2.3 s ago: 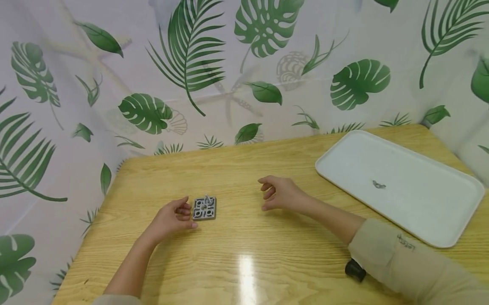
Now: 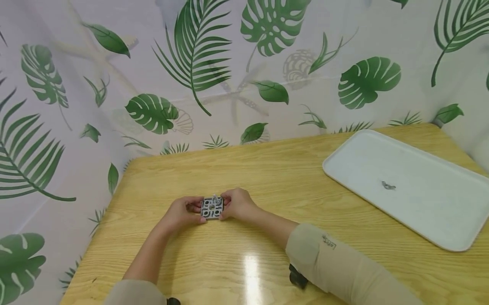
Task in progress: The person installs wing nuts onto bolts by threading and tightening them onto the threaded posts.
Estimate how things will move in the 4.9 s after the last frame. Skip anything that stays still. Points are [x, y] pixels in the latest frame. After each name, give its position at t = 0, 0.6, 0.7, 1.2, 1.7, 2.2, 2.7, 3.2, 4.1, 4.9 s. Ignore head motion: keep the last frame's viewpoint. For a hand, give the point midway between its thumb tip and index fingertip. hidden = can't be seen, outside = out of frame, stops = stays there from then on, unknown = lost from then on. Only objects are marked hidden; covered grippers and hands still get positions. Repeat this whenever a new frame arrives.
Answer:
square gray metal plate with bolt: [212, 208] [226, 206] [229, 205] [239, 204] [248, 203] [258, 204] [267, 204] [280, 207] [293, 214] [296, 216]
left hand: [216, 204] [229, 202] [232, 202] [240, 201] [249, 200] [258, 201] [267, 202] [279, 204] [291, 210] [294, 214]
right hand: [229, 202] [243, 201] [245, 201] [254, 200] [264, 199] [273, 200] [282, 200] [294, 202] [308, 208] [310, 211]

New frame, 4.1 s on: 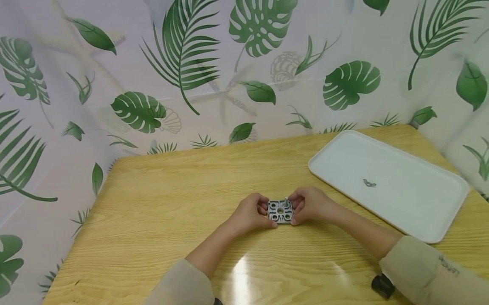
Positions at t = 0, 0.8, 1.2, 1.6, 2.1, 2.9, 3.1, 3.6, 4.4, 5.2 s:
right hand: [294, 206] [297, 209] [297, 209] [297, 209] [304, 204] [336, 195] [349, 192] [373, 188] [379, 184] [368, 183]

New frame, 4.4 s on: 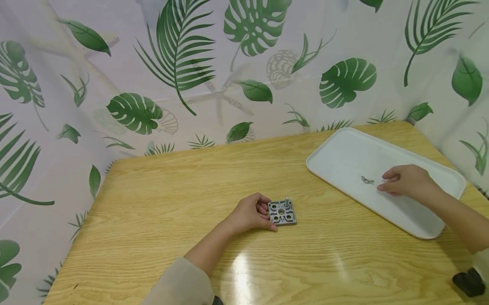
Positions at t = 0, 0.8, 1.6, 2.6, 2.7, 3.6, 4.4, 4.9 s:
small metal wing nut: [368, 180] [367, 180] [348, 175] [298, 189] [295, 190] [287, 199] stops
right hand: [377, 181] [365, 180] [351, 173] [302, 186] [299, 186] [294, 193] [293, 193] [290, 197]

